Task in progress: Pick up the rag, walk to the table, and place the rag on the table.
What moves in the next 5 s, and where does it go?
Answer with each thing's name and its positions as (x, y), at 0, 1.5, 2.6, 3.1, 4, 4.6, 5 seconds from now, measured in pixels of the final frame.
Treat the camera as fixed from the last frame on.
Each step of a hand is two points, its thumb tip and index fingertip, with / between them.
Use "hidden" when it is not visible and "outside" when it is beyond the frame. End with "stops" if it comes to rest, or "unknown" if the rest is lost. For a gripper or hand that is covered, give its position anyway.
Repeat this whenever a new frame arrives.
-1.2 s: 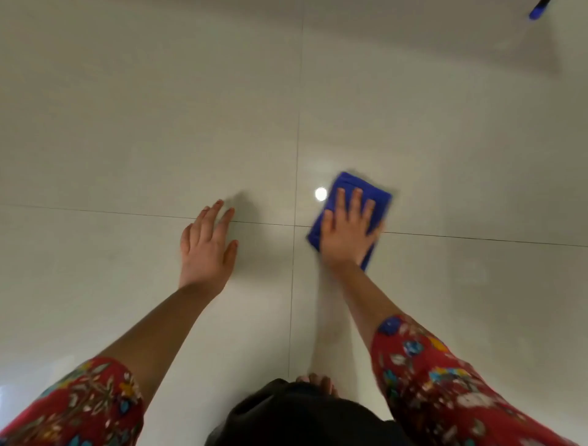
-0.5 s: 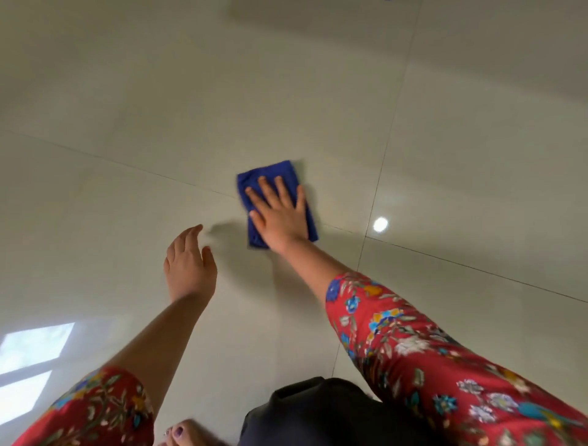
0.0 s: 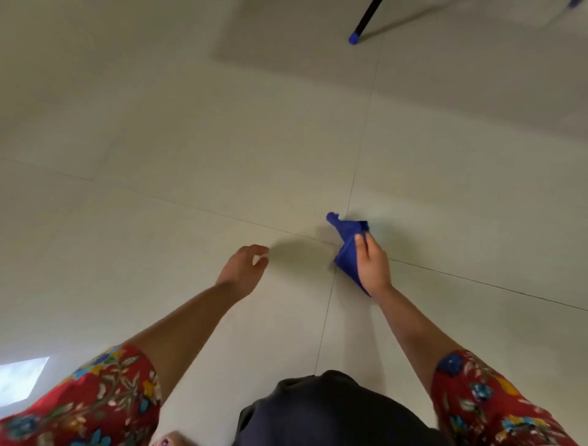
blue cloth rag: (351, 250) (273, 57) hidden hidden hidden hidden hidden
left hand: (264, 256)/(268, 249) (155, 53)/(166, 46) unknown
right hand: (360, 234)/(353, 238) outside unknown

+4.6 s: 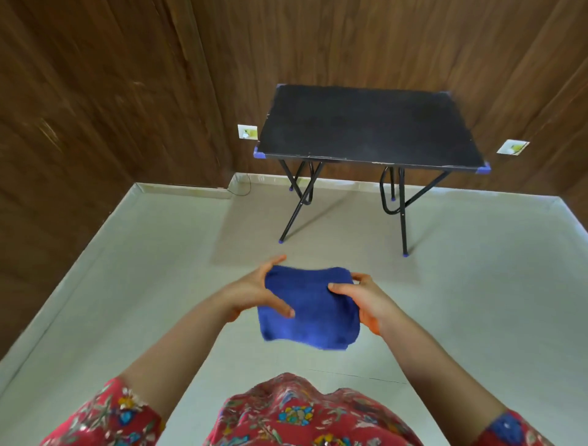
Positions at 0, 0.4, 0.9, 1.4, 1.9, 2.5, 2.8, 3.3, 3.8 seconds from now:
blue cloth rag: (309, 306) (308, 272) (330, 213) (334, 139) (322, 140) (334, 122) (335, 130) (336, 125) (338, 125)
left hand: (292, 315)/(291, 262) (287, 260)/(303, 260) (331, 190)/(333, 195) (317, 132)/(327, 125) (313, 133)/(313, 130) (304, 130)/(300, 125) (308, 129)/(304, 126) (315, 130)/(314, 129) (323, 131)/(324, 127)
right hand: (325, 286)/(337, 276) (343, 268)/(336, 263) (383, 202)/(338, 215) (350, 142)/(346, 134) (336, 131)/(337, 129) (339, 117)/(339, 118) (343, 127)/(343, 131) (327, 132)/(331, 126) (335, 122)/(336, 130)

